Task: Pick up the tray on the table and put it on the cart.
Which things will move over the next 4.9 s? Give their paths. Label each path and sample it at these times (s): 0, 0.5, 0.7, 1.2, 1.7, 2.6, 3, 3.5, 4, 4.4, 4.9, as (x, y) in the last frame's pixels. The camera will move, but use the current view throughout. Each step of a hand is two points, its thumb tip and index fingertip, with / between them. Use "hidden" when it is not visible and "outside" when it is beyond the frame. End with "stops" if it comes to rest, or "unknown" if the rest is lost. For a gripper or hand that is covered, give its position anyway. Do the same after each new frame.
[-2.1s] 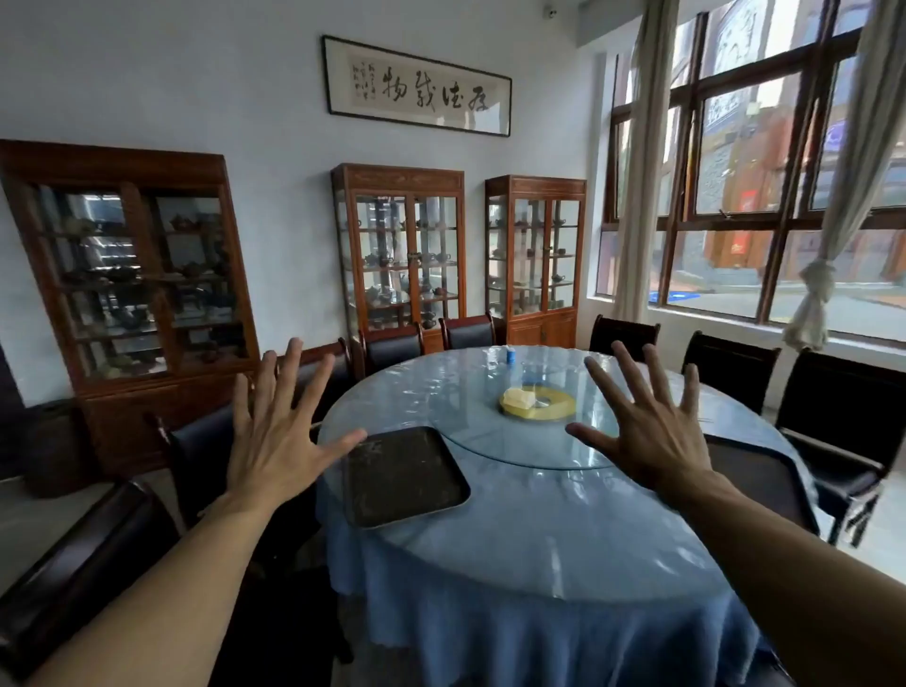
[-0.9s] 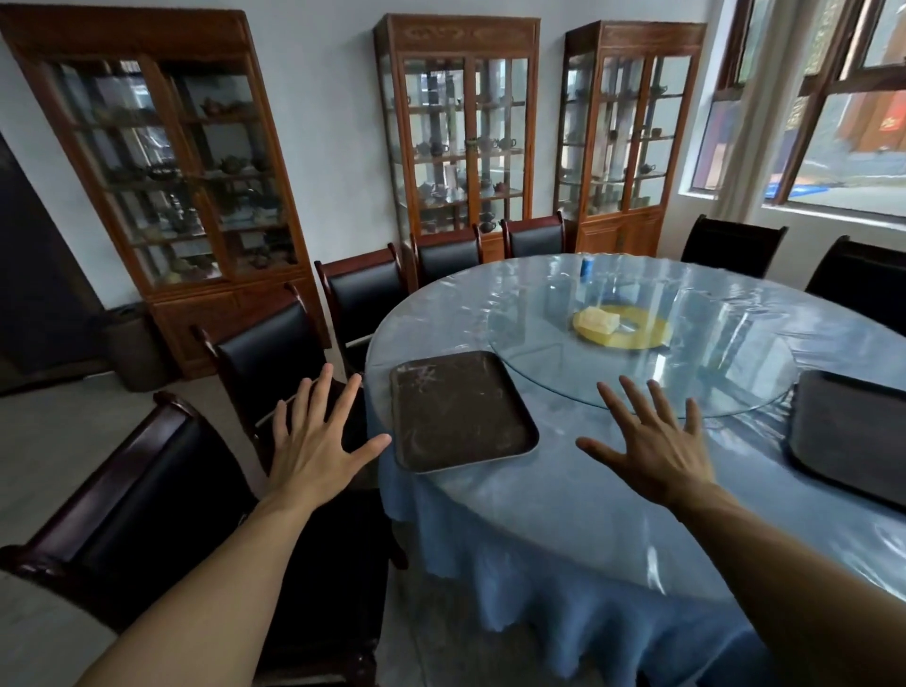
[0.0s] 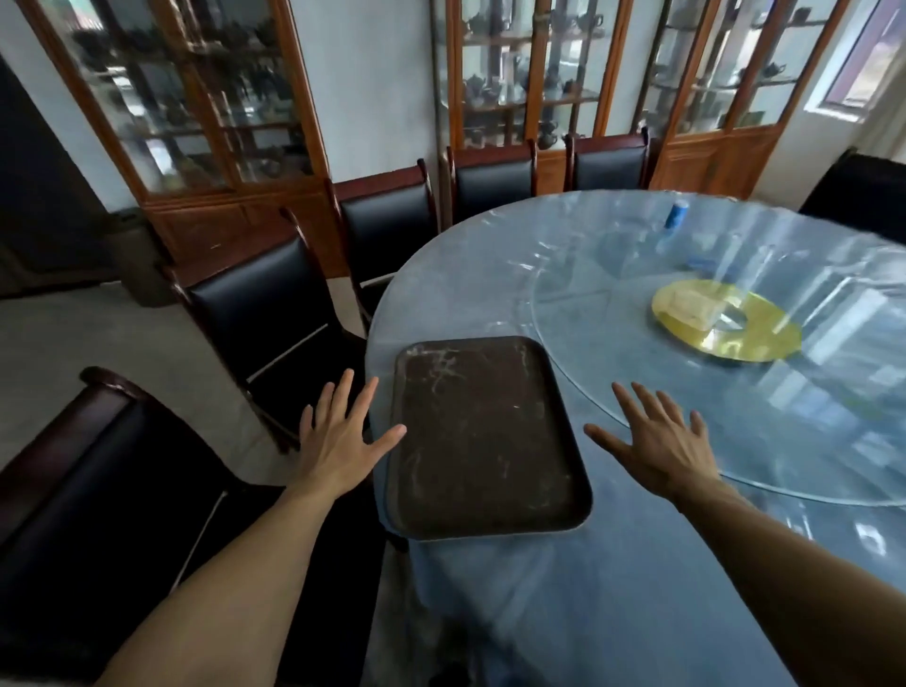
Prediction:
dark brown tray with white scuff marks: (484, 433) (484, 433) (486, 432) (487, 438) (487, 429) (654, 479) (888, 685) outside hidden hidden hidden
left hand: (401, 422)/(370, 374) (415, 400)/(386, 392) (405, 378)/(383, 393) (402, 361)/(404, 403) (394, 344)/(404, 387) (588, 323)/(575, 378) (834, 425)/(779, 484) outside unknown
right hand: (588, 422)/(616, 378) (540, 392)/(567, 391) (537, 384)/(564, 389) (545, 360)/(553, 395) (563, 349)/(561, 388) (895, 439)/(821, 478) outside unknown

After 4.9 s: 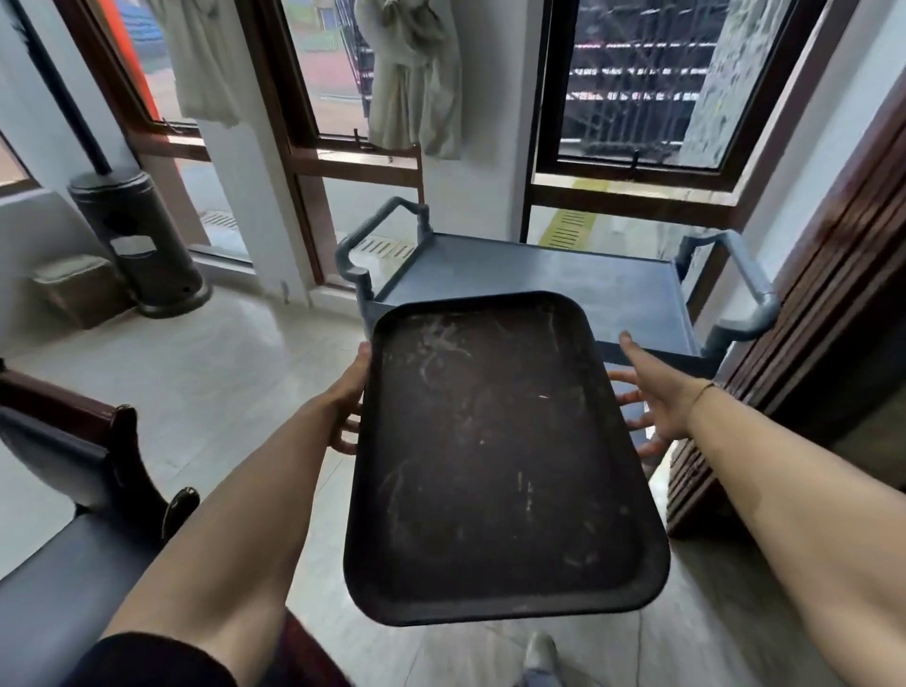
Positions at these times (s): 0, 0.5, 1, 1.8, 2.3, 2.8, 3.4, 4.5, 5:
dark brown tray with white scuff marks: (495, 446) (522, 350) (502, 305) (456, 278) (452, 288) (452, 296) (453, 298) (447, 270) (447, 270)
left hand: (366, 336)/(392, 393) (421, 263)/(432, 315) (419, 232)/(430, 274) (407, 210)/(414, 243) (409, 221)/(413, 251) (410, 234)/(410, 262) (411, 240)/(406, 264) (394, 236)/(374, 226) (335, 264)/(298, 249)
right hand: (621, 331)/(595, 380) (611, 249)/(594, 297) (582, 225)/(571, 264) (526, 226)/(516, 257) (516, 241)/(505, 267) (515, 251)/(503, 275) (511, 255)/(498, 281) (477, 217)/(486, 209) (426, 235)/(424, 221)

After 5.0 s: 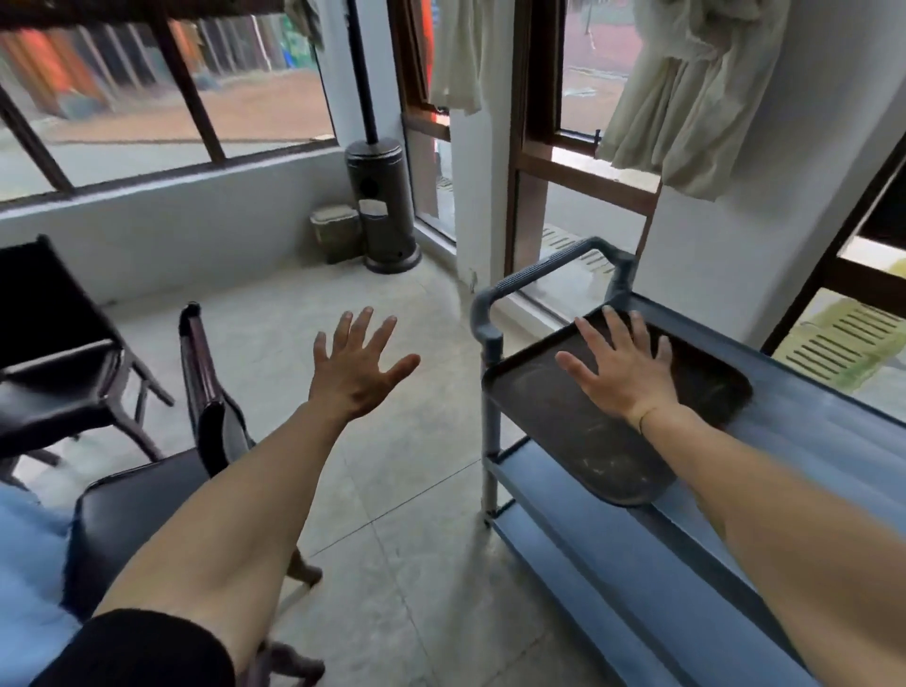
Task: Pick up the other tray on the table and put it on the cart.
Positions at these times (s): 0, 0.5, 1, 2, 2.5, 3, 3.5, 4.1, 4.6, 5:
left hand: (413, 355)/(391, 315) (144, 470)/(97, 428) outside outside outside outside outside outside outside outside
right hand: (562, 352)/(580, 318) (339, 400)/(356, 353) outside outside outside outside outside outside outside outside

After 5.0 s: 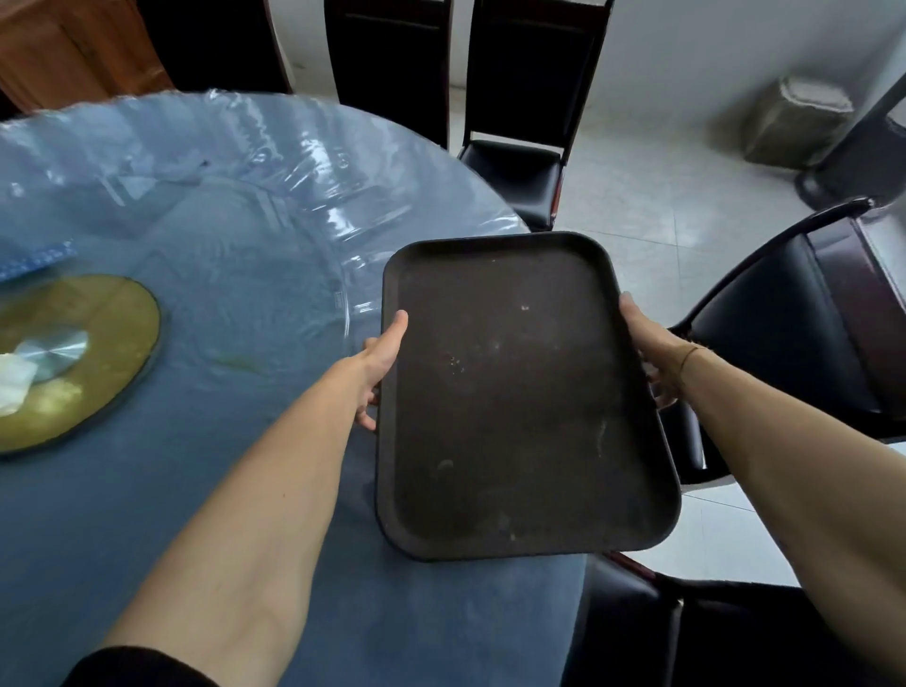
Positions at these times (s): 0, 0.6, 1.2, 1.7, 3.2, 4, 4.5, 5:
dark brown tray with small specks: (518, 388) (700, 474) outside hidden hidden hidden hidden hidden
left hand: (406, 306)/(386, 346) (568, 313)/(533, 379) outside unknown
right hand: (624, 288)/(612, 347) outside/(882, 460) unknown

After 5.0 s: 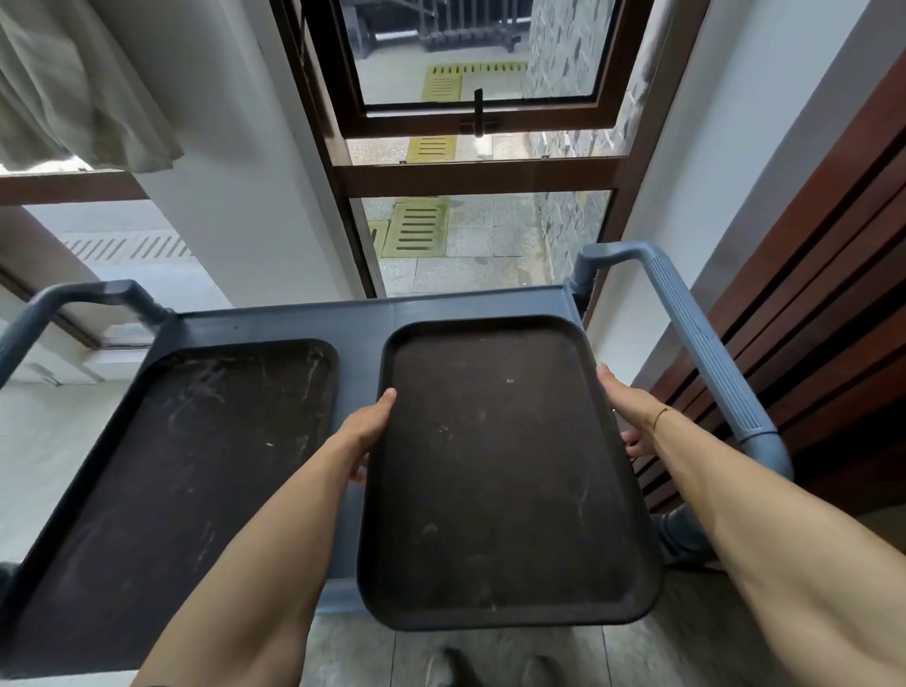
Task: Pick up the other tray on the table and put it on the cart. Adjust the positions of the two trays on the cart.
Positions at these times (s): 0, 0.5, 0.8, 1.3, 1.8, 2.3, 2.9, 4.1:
dark brown tray with small specks: (498, 460) (504, 454) (504, 451) (505, 448) (505, 435) stops
left hand: (391, 389)/(385, 425) (395, 390)/(384, 418) (396, 388)/(383, 415) (396, 392)/(380, 412) (311, 432)/(276, 422) (74, 540)/(52, 516) (10, 585)/(34, 523) (81, 677)/(116, 580)
right hand: (600, 358)/(604, 404) (586, 363)/(594, 399) (582, 367)/(594, 399) (575, 377)/(601, 380) (482, 386)/(500, 356) (287, 441)/(320, 392) (154, 512)/(207, 450) (94, 682)/(168, 578)

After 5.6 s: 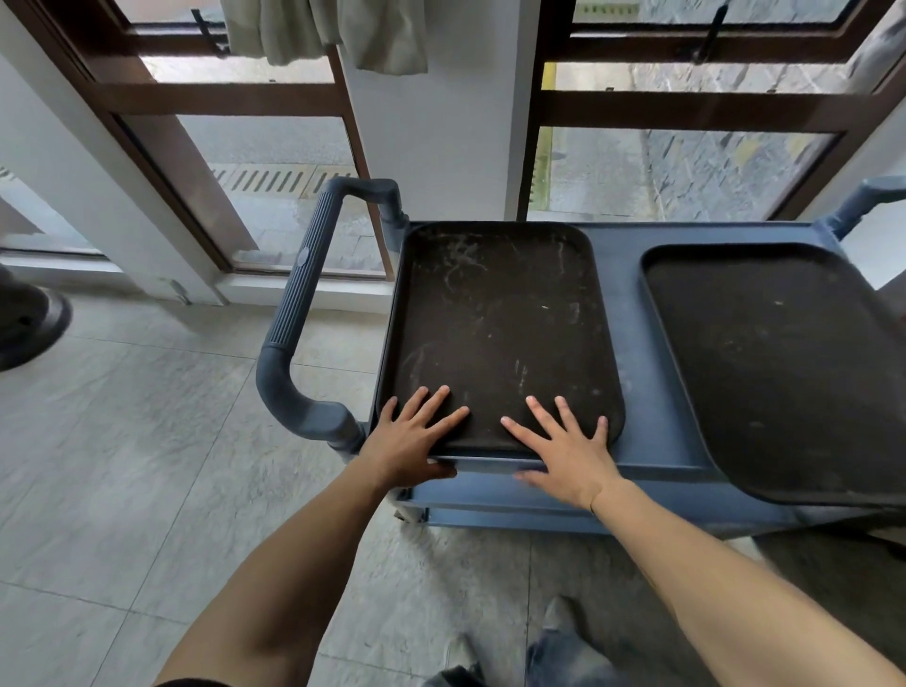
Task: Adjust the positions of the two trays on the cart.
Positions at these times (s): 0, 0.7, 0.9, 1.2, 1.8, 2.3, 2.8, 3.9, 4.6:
dark brown tray with small specks: (793, 363) (793, 363) (793, 363) (793, 363) (793, 363) (793, 363) (793, 363) (787, 331) (785, 337)
left hand: (455, 470)/(464, 403) (447, 464)/(467, 423) (448, 463)/(466, 424) (446, 476)/(461, 426) (508, 476)/(495, 405) (721, 473)/(672, 396) (859, 523)/(792, 434) (816, 448)/(765, 390) (793, 478)/(783, 411)
right hand: (514, 474)/(504, 416) (523, 465)/(503, 428) (522, 465)/(504, 427) (504, 482)/(505, 430) (572, 463)/(577, 415) (819, 454)/(795, 401) outside/(862, 443) (841, 462)/(819, 402) (850, 477)/(828, 421)

